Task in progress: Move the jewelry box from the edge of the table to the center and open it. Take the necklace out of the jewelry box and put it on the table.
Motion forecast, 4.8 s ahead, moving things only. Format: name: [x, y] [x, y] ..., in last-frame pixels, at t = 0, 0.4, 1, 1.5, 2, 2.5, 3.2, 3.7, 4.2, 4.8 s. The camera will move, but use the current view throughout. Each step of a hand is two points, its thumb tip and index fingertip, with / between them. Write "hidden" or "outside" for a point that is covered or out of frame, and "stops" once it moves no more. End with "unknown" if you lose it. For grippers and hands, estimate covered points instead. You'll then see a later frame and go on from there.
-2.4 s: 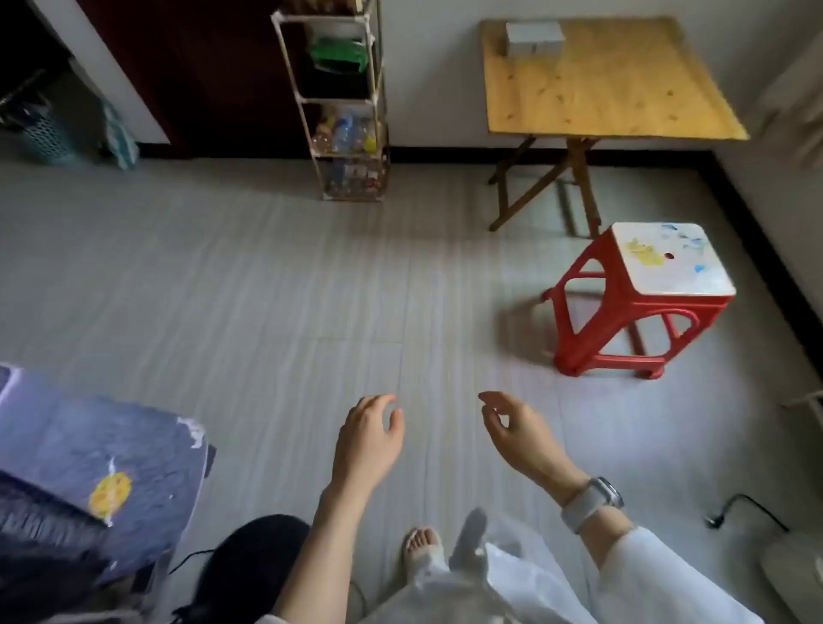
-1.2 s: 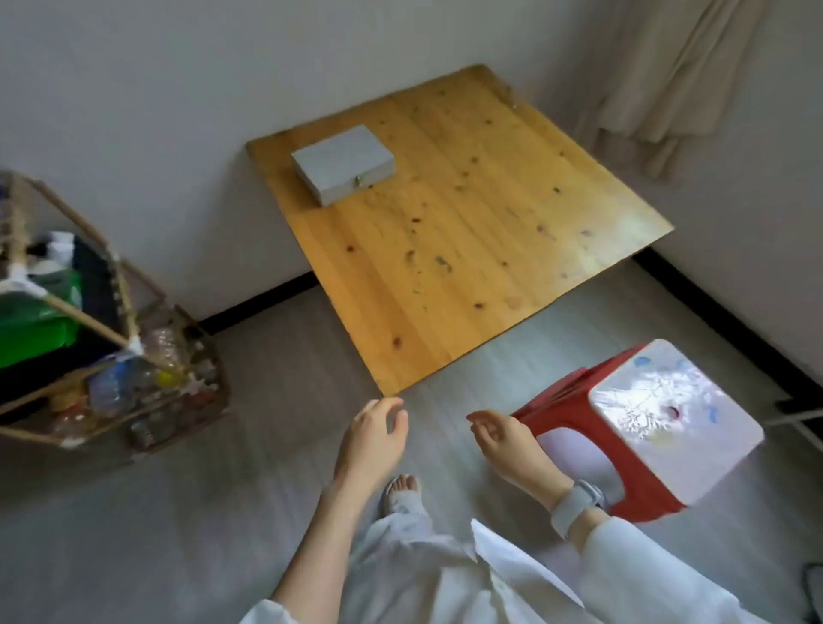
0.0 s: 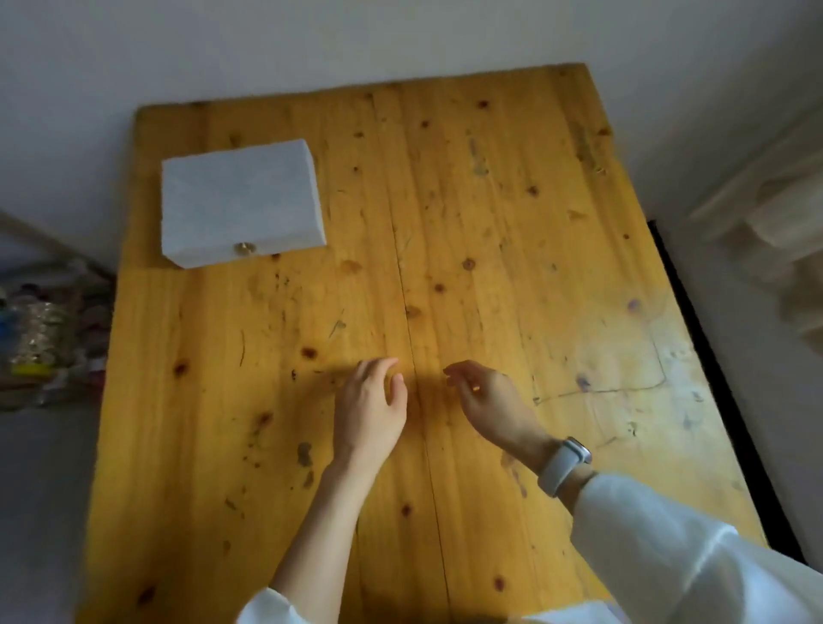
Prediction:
gray jewelry box: [242, 203] [242, 203] [242, 203] [248, 223] [337, 352] [353, 372] [359, 384] [342, 344] [337, 329] [333, 336]
left hand: [397, 372]/[396, 356] [360, 363]/[353, 340] [226, 276]/[164, 254] [224, 275]/[181, 256] [311, 426]/[270, 410] [339, 463]/[276, 451] [326, 457]/[272, 438] [225, 309]/[156, 269] [196, 272]/[170, 236] [190, 279]/[173, 246]
right hand: [456, 375]/[442, 371] [418, 356]/[402, 345] [332, 253]/[327, 212] [319, 249]/[306, 221] [417, 378]/[410, 338] [382, 427]/[373, 391] [441, 384]/[441, 342] [374, 252]/[381, 196] [301, 262]/[287, 235] [259, 285]/[265, 289]

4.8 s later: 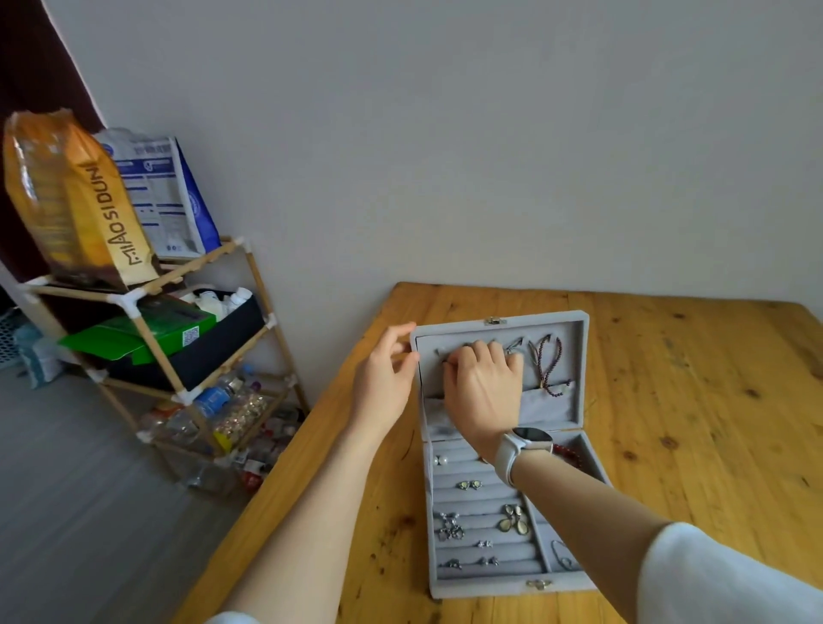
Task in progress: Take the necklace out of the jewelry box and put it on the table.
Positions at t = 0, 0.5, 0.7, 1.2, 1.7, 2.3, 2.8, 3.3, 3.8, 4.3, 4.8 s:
thin silver chain necklace: [441, 359] [443, 359] [445, 361] [446, 366] [459, 314] outside [719, 582] [658, 471] [654, 473] stops
left hand: [414, 352]/[417, 324] [415, 353]/[415, 326] [415, 354]/[415, 326] [414, 357]/[416, 329] [419, 343]/[419, 308] outside outside [679, 581]/[681, 570] [704, 608]/[684, 563] [635, 525]/[625, 489] [423, 385]/[418, 324]
right hand: [458, 376]/[464, 379] [457, 374]/[461, 379] [458, 355]/[460, 357] [459, 322]/[454, 325] [464, 236]/[454, 226] outside [761, 511]/[741, 507] [651, 422]/[635, 418] [664, 476]/[641, 434] [625, 426]/[601, 401] [475, 346]/[474, 350]

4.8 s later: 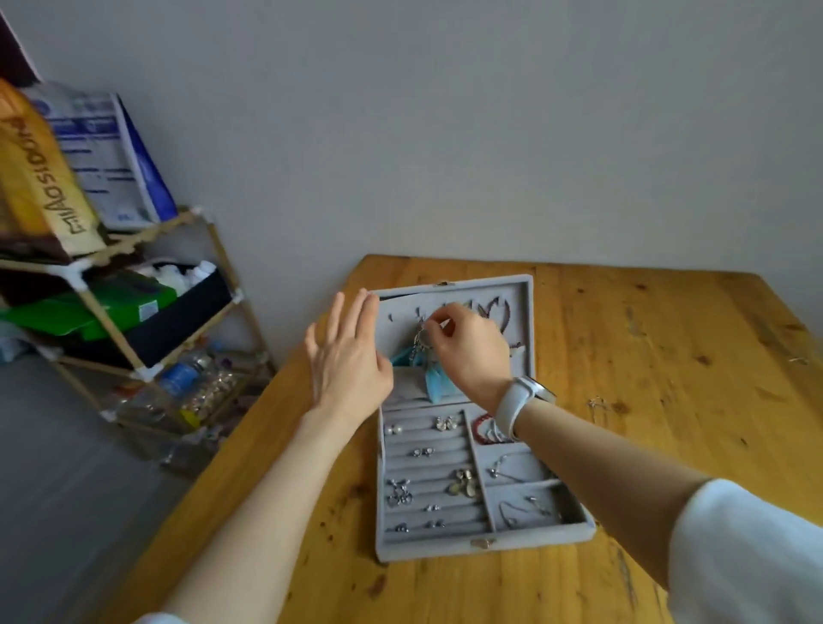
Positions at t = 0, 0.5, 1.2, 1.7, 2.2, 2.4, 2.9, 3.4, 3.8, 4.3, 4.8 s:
blue feather necklace: [427, 363] [412, 359] [426, 349] [629, 472] [683, 510] [668, 494] stops
thin chain necklace with clear pendant: [448, 332] [448, 332] [448, 332] [448, 332] [448, 332] [448, 332] [448, 332] [448, 332] [447, 325] [447, 334] [456, 305]
left hand: [376, 354]/[371, 292] [371, 354]/[375, 300] [375, 355]/[374, 294] [546, 464]/[542, 403] [599, 505]/[567, 450] [601, 509]/[568, 451] [607, 495]/[577, 437] [401, 342]/[396, 284] [399, 345]/[395, 286] [403, 347]/[396, 287] [409, 343]/[396, 280]
right hand: [428, 314]/[428, 318] [426, 323]/[426, 328] [445, 303]/[446, 308] [630, 417]/[640, 432] [650, 451]/[656, 464] [645, 436]/[649, 449] [670, 426]/[650, 416] [484, 330]/[472, 317] [455, 304]/[463, 320] [460, 310]/[462, 316] [458, 245]/[456, 252]

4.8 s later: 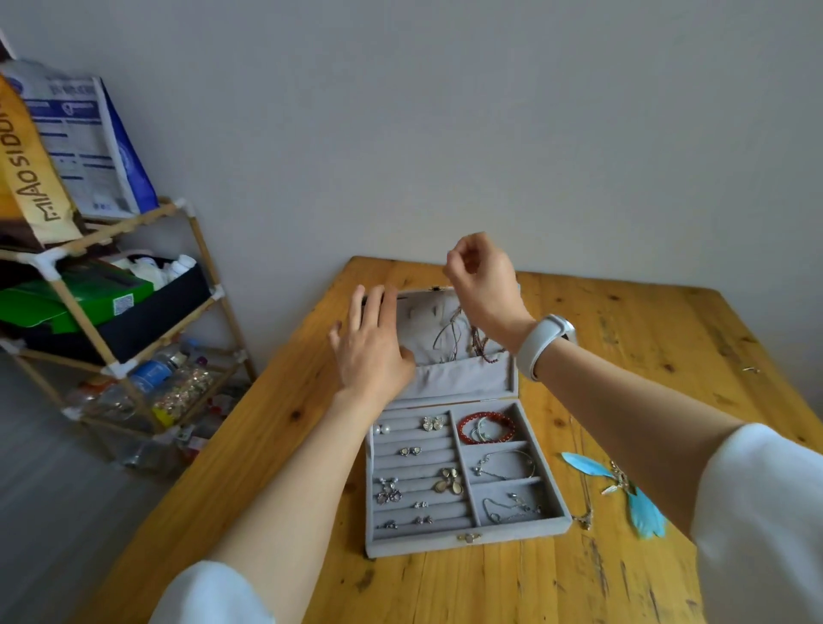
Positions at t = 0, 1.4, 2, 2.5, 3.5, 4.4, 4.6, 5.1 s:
thin chain necklace with clear pendant: [449, 309] [726, 499] [708, 517] stops
brown cord necklace with white disc pendant: [454, 332] [454, 332] [454, 332] [454, 332] [453, 320] [728, 541] [771, 580] [762, 550]
left hand: [401, 344]/[390, 283] [725, 577]/[721, 574] [701, 560]/[694, 525] [442, 364]/[439, 320] [400, 353]/[392, 290] [687, 587]/[699, 567] outside/[729, 592] outside/[776, 606]
right hand: [453, 252]/[451, 258] [710, 439]/[692, 431] [686, 428]/[663, 413] [519, 346]/[500, 336] [464, 273]/[464, 274] [763, 440]/[773, 440] [813, 501]/[820, 501] [781, 474]/[752, 452]

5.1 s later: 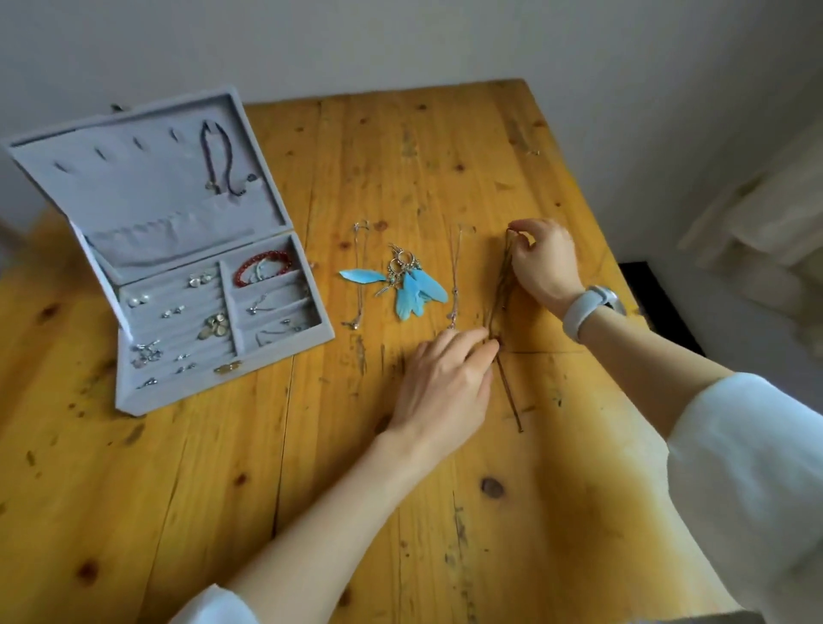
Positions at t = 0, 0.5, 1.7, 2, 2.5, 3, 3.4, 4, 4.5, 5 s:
brown cord necklace with white disc pendant: [499, 302] [493, 313] [492, 282] stops
dark red beaded necklace: [221, 158] [221, 158] [209, 155] [204, 152] [86, 22] [366, 250] [583, 333] [569, 332] [555, 318] [505, 339]
left hand: [486, 368]/[493, 338] [486, 388]/[490, 350] [147, 182]/[100, 96] [147, 182]/[102, 99] [122, 141]/[75, 66] [388, 250]/[401, 214] [553, 390]/[559, 363] [565, 432]/[568, 378] [557, 381]/[550, 338] [206, 360]/[212, 338]
right hand: [523, 236]/[509, 225] [489, 273]/[488, 241] [222, 125]/[247, 134] [218, 121]/[243, 140] outside [399, 34]/[397, 43] [612, 250]/[606, 258] [564, 306]/[557, 272] [545, 250]/[535, 239] [273, 302]/[263, 295]

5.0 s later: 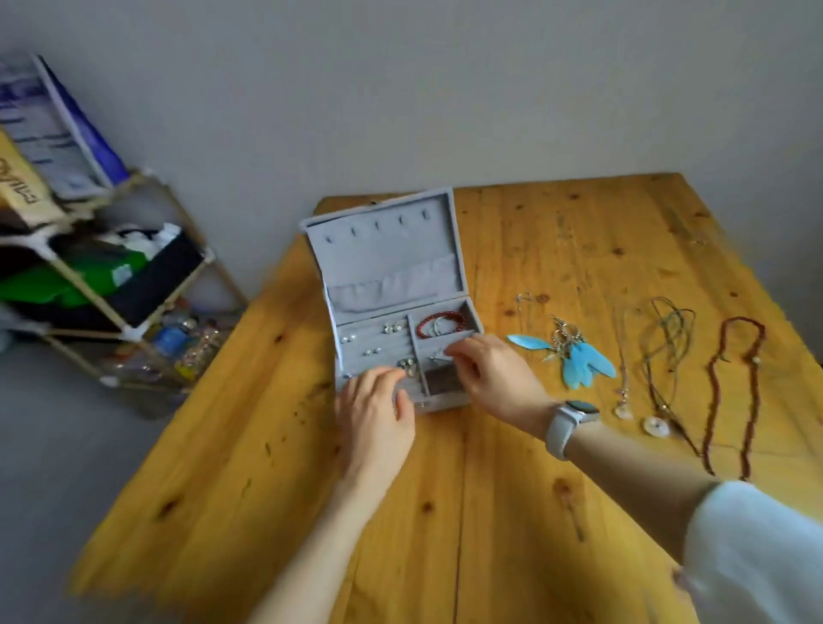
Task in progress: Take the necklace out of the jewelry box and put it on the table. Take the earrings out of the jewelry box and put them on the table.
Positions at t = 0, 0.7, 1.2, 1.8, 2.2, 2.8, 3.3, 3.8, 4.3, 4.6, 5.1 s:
pearl stud earring: [345, 340] [344, 336] [338, 357] [357, 450] [365, 454] stops
pearl stud earring: [352, 337] [350, 335] [372, 359] [365, 451] [384, 447] stops
small gold and pearl earring: [387, 329] [387, 329] [387, 329] [387, 329] [387, 329] [388, 329] [394, 362] [431, 438] stops
small gold and pearl earring: [397, 328] [397, 328] [397, 328] [397, 328] [397, 328] [399, 328] [422, 344] [444, 432] stops
left hand: [404, 395]/[409, 378] [341, 343]/[344, 331] [336, 366]/[334, 359] [358, 456]/[356, 439] [339, 381]/[344, 364] [382, 328]/[382, 317] [387, 361]/[385, 358] [421, 446]/[419, 436] [390, 417]/[393, 403] [358, 350]/[361, 332] [370, 351]/[368, 347]
right hand: [462, 355]/[451, 348] [352, 330]/[350, 324] [373, 364]/[378, 361] [379, 443]/[377, 437] [404, 355]/[398, 347] [404, 324]/[405, 316] [422, 345]/[427, 341] [446, 434]/[449, 424] [441, 407]/[433, 399] [396, 341]/[385, 327] [373, 347]/[380, 343]

